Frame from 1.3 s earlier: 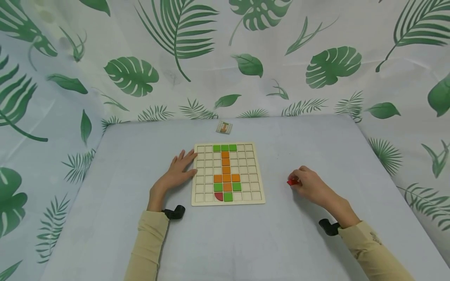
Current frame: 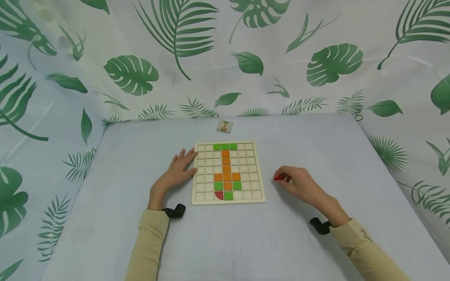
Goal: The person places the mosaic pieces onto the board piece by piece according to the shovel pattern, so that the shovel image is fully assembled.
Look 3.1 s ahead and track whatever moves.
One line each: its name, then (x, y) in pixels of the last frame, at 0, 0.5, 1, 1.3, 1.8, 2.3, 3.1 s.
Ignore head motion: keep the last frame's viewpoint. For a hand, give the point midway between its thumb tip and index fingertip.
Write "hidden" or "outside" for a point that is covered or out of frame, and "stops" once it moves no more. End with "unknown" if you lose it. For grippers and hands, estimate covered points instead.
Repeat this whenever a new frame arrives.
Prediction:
red quarter-circle mosaic piece: (278, 178) (271, 180) (264, 180) (258, 183) (249, 187) (241, 191) (238, 194)
right hand: (284, 181) (275, 180) (267, 183) (262, 184) (255, 187) (248, 190) (246, 194)

